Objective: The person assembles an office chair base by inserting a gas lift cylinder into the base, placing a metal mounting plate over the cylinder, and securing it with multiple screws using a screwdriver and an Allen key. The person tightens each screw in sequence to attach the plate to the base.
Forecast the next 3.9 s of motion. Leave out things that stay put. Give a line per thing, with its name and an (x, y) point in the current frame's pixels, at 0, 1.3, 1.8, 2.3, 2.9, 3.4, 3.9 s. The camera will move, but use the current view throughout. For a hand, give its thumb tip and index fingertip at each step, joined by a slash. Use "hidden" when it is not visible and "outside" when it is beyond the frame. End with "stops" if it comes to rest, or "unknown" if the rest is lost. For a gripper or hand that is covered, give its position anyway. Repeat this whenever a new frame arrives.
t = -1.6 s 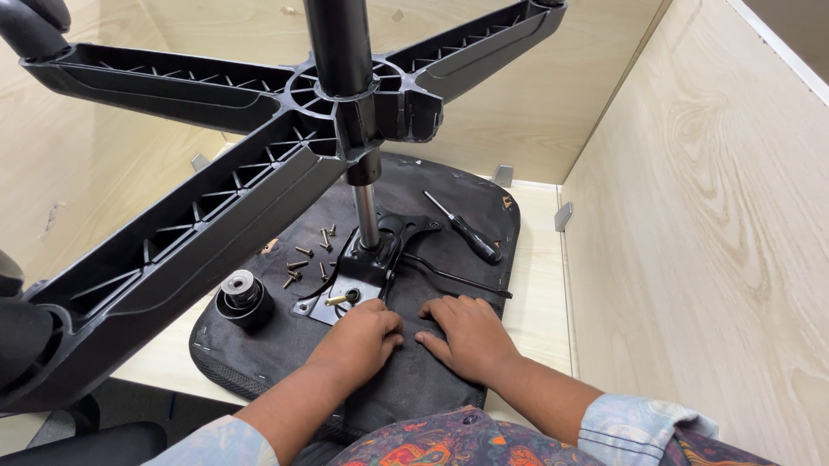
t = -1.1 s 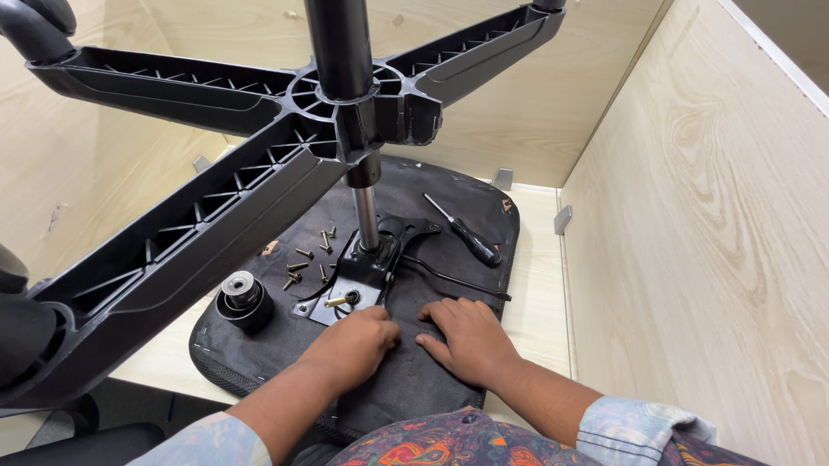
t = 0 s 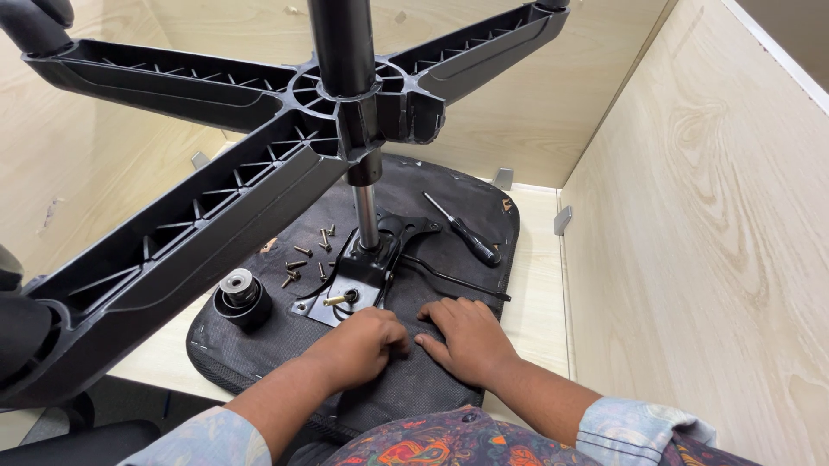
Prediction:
brass-colored screw: (321, 271) hidden hidden (352, 254) (389, 275) (455, 241) (443, 218)
left hand: (388, 351)/(401, 351) (322, 274)/(328, 266) (314, 277)/(326, 271) (352, 260)/(351, 254) (402, 284)/(373, 270) (373, 366)/(336, 330) (388, 394)/(323, 327)
right hand: (419, 341)/(424, 317) (420, 340)/(424, 317) (422, 338)/(425, 315) (413, 286)/(416, 273) (412, 292)/(399, 273) (456, 242)/(458, 229) (446, 219)/(441, 206)

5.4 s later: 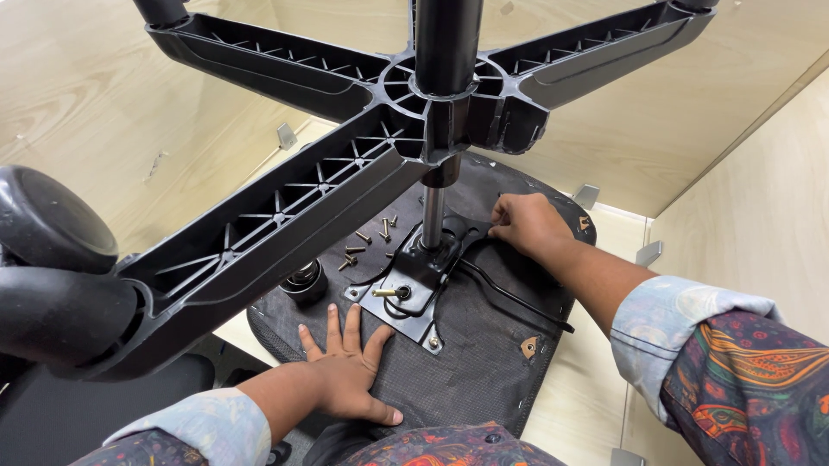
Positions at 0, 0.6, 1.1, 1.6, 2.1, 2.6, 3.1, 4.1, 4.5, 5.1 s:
right hand: (495, 233)/(499, 223) (492, 226)/(495, 224) (495, 230)/(497, 226) (497, 230)/(503, 227) (497, 228)/(507, 224) (490, 233)/(518, 233) (485, 219)/(518, 232) (470, 295)/(471, 256) (469, 302)/(471, 258) (470, 302)/(470, 259)

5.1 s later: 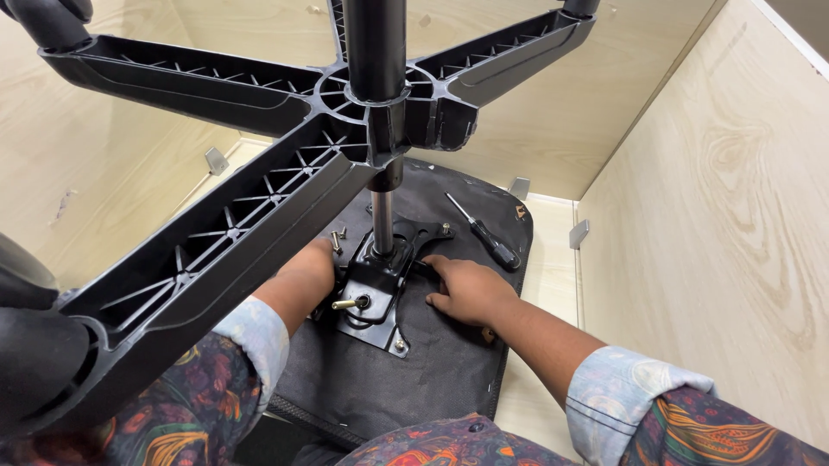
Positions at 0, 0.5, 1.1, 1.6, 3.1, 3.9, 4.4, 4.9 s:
brass-colored screw: hidden hidden (364, 245) (421, 215) hidden hidden hidden hidden
left hand: (326, 264)/(332, 254) (336, 222)/(332, 217) (344, 241)/(344, 245) (392, 372)/(327, 304) (402, 403)/(339, 308) stops
right hand: (431, 301)/(427, 260) (419, 261)/(421, 235) (375, 250)/(372, 239) (430, 214)/(429, 202) (380, 201)/(381, 204) (386, 189)/(386, 196) (384, 190)/(387, 196) (381, 206)/(386, 202)

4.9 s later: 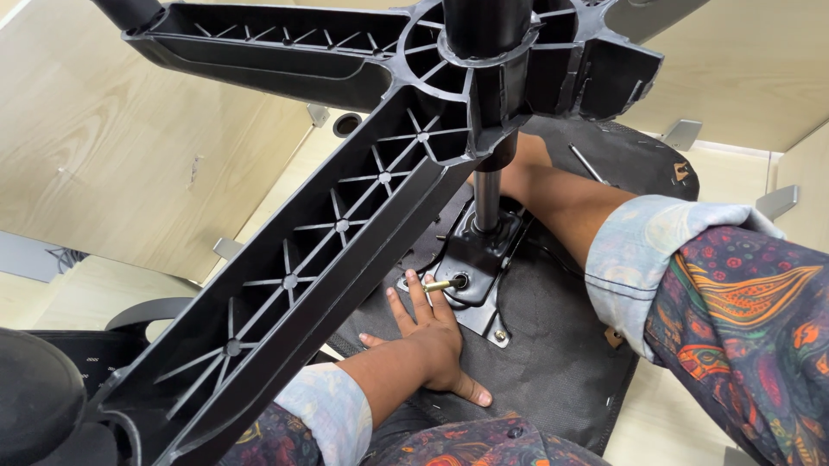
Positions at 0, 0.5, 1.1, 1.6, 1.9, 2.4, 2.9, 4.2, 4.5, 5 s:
black-handled screwdriver: (595, 173) (595, 173) (595, 173) (663, 207) (696, 272) (626, 400) (518, 389) (531, 367) (523, 367) (519, 362)
right hand: (474, 171)/(480, 166) (470, 157)/(473, 158) (575, 177)/(578, 150) (667, 219)/(682, 205) (705, 288)/(717, 266) (627, 370)/(680, 331) (523, 369)/(557, 327) (548, 336)/(560, 267) (535, 329)/(539, 278) (539, 325)/(546, 279)

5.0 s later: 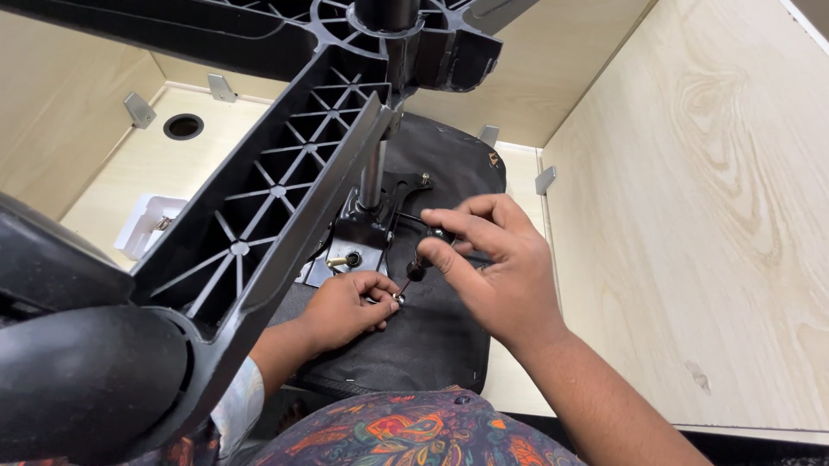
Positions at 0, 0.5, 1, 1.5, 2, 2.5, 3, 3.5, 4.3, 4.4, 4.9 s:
black-handled screwdriver: (420, 263) (413, 254) stops
right hand: (428, 245)/(430, 211) (434, 244)/(422, 203) (419, 246)/(409, 208) (404, 241)/(409, 200) (404, 246)/(405, 203) (405, 244)/(409, 214) (408, 234)/(407, 198) (425, 237)/(415, 198) (431, 236)/(418, 204) (423, 228)/(417, 199) (417, 233)/(418, 202)

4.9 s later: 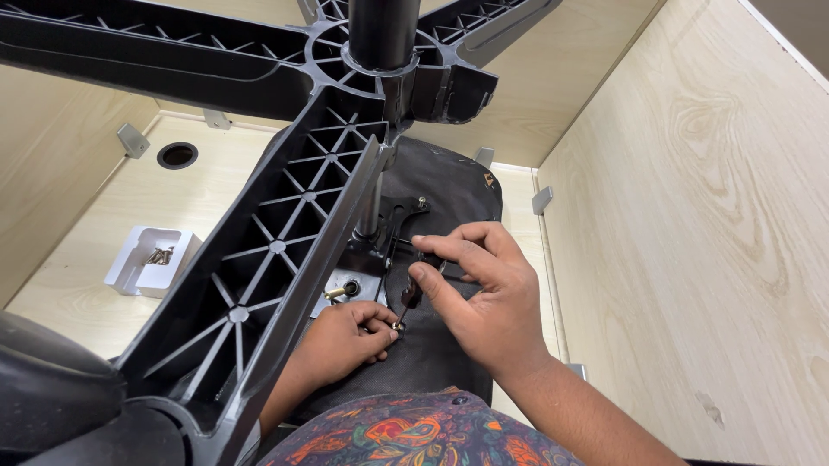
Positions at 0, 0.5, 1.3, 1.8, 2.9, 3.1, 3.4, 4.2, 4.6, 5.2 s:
left hand: (392, 338)/(396, 326) (393, 336)/(397, 323) (396, 337)/(399, 323) (337, 347)/(336, 337) (339, 344)/(332, 344) stops
right hand: (420, 270)/(420, 238) (437, 274)/(420, 239) (430, 272)/(416, 239) (435, 267)/(423, 236) (434, 281)/(418, 247) (414, 288)/(412, 252) (422, 284)/(417, 239) (424, 281)/(420, 234) (428, 274)/(417, 235) (418, 281)/(417, 246)

